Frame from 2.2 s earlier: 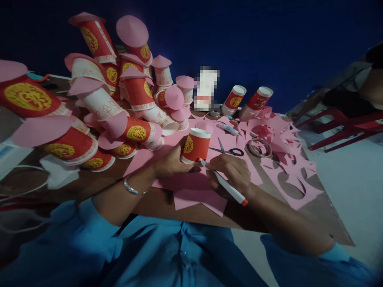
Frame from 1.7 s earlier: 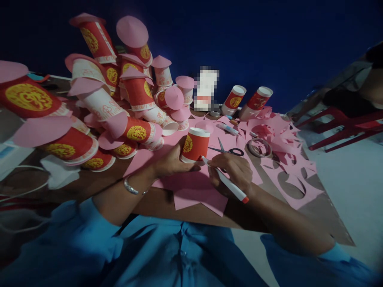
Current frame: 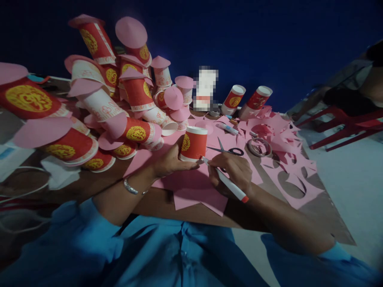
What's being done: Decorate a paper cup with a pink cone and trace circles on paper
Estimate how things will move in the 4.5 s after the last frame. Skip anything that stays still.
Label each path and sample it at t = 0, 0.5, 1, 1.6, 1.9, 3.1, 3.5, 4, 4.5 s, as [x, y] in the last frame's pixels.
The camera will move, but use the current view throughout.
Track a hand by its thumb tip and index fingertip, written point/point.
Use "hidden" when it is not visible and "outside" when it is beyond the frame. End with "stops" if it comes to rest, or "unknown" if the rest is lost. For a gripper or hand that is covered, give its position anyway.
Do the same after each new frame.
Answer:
left hand: [203, 166]/[197, 144] [203, 166]/[197, 142] [203, 166]/[196, 141] [201, 164]/[197, 140] [196, 158]/[195, 137] [196, 164]/[198, 141] stops

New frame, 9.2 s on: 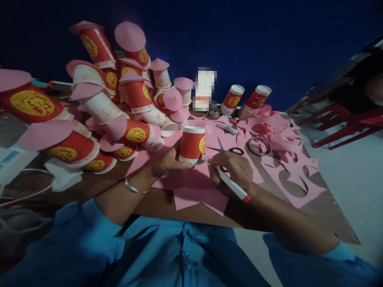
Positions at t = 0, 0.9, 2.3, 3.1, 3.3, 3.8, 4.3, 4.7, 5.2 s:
left hand: [194, 168]/[199, 143] [195, 167]/[198, 144] [198, 170]/[201, 143] [195, 168]/[198, 142] [194, 163]/[197, 142] [194, 160]/[198, 137] [195, 161]/[197, 138] [196, 164]/[198, 143] [196, 165]/[199, 142]
right hand: [212, 162]/[209, 168] [209, 165]/[207, 170] [206, 168]/[204, 169] [210, 166]/[206, 171] [211, 168]/[209, 169] [206, 167]/[206, 164] stops

